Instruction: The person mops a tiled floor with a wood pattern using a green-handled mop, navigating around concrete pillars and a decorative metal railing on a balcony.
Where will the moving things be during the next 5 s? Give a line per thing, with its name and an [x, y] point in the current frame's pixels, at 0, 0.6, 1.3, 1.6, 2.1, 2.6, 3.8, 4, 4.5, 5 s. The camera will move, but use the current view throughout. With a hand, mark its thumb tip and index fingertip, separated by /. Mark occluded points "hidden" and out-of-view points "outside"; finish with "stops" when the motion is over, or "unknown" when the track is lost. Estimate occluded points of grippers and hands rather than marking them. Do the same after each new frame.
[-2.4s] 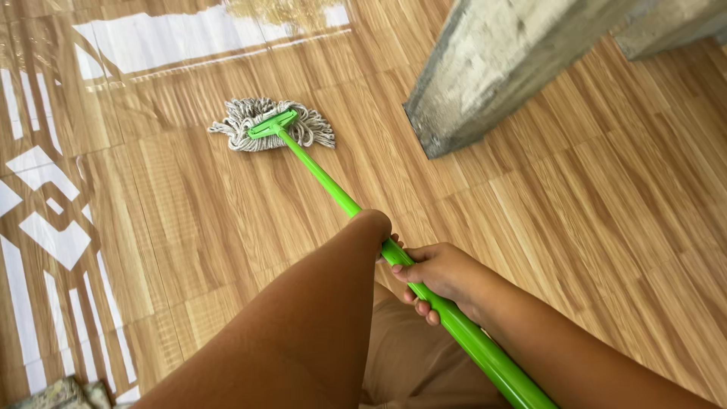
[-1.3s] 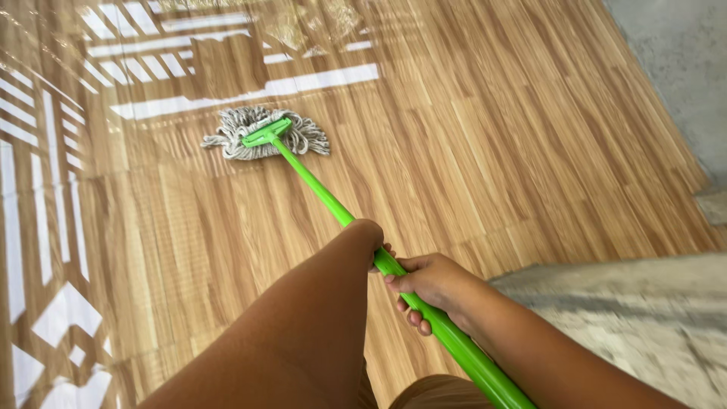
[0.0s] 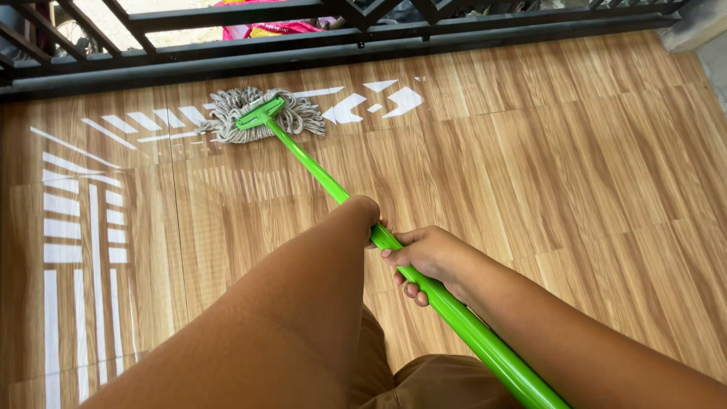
green-handled string mop: [316, 170] [293, 133] [311, 288] [274, 380] outside outside outside outside outside outside
left hand: [369, 214]/[376, 221] [347, 184]/[354, 193] [369, 299]/[373, 305] [349, 368]/[355, 373] outside outside outside outside outside outside
right hand: [384, 256]/[378, 259] [353, 205]/[341, 202] outside outside outside outside outside outside outside outside

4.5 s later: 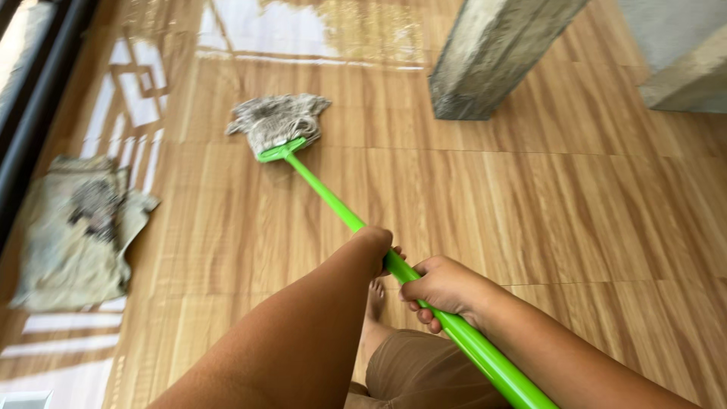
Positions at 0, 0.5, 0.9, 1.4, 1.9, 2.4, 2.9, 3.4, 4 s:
green-handled string mop: [327, 195] [314, 206] [306, 172] [291, 113] [236, 12] outside outside outside outside
left hand: [384, 239]/[387, 248] [360, 243]/[369, 255] [346, 224]/[356, 236] [329, 171]/[333, 182] unknown
right hand: [400, 300]/[408, 301] [378, 303]/[385, 310] [357, 245]/[360, 256] [328, 167]/[331, 176] [264, 79]/[267, 88] [256, 5]/[257, 13] outside outside outside

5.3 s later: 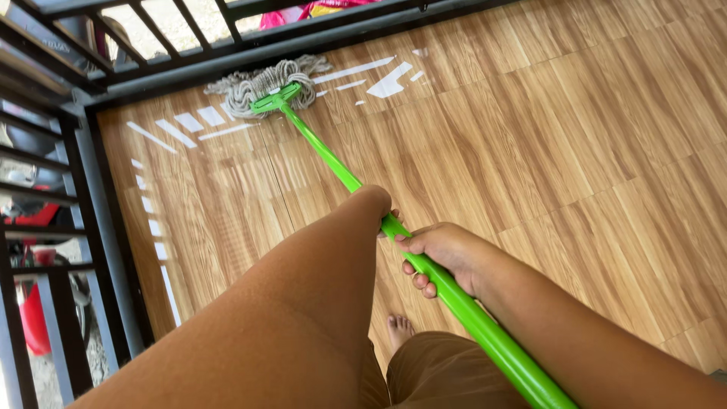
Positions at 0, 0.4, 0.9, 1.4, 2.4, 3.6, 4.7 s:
green-handled string mop: [323, 150] [362, 228] [375, 357] outside outside outside outside
left hand: [380, 201]/[384, 211] [411, 252]/[416, 262] [425, 348]/[431, 358] outside outside outside outside
right hand: [399, 242]/[394, 249] [460, 332]/[453, 339] outside outside outside outside outside

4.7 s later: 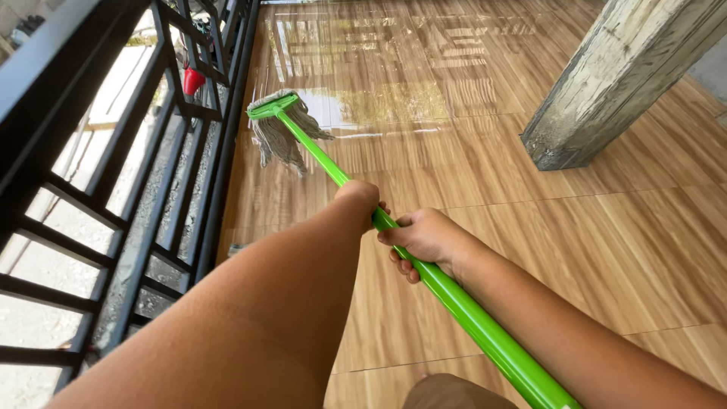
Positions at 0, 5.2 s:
green-handled string mop: [318, 153] outside
right hand: [382, 235]/[389, 242] outside

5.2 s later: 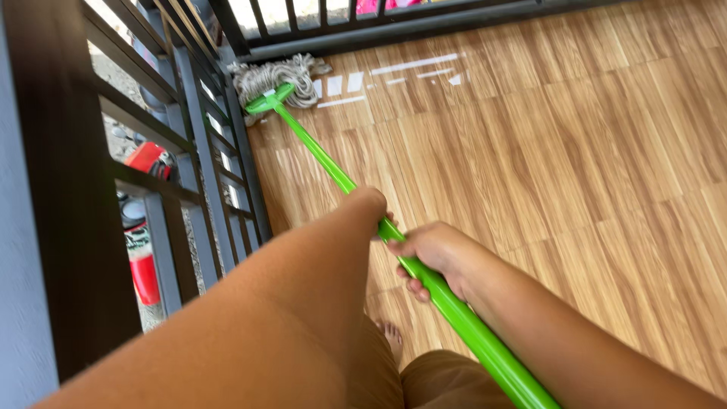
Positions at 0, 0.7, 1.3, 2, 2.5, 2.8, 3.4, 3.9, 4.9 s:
green-handled string mop: [319, 153] [380, 246] outside outside outside outside outside outside outside
right hand: [389, 247]/[393, 255] [448, 332]/[443, 338] outside outside outside outside outside outside outside

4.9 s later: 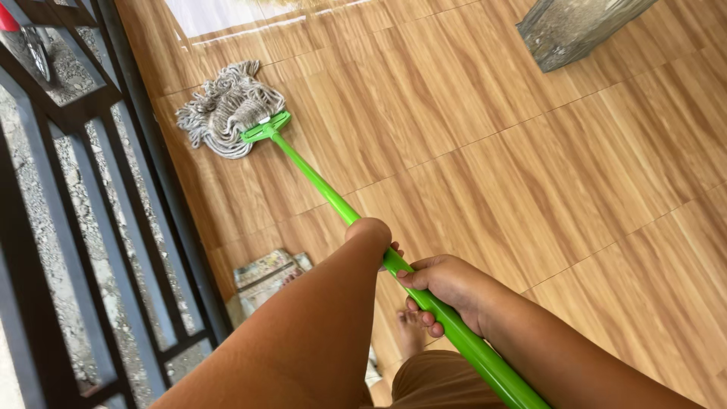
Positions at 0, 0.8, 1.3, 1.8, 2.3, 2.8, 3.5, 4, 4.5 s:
green-handled string mop: [318, 182] [249, 92] [222, 3] outside outside outside outside outside outside
left hand: [366, 229]/[380, 240] [306, 151]/[317, 162] [282, 79]/[291, 88] [246, 14]/[253, 20] outside outside outside outside outside
right hand: [400, 275]/[395, 285] [293, 159]/[295, 169] [260, 40]/[264, 54] outside outside outside outside outside outside

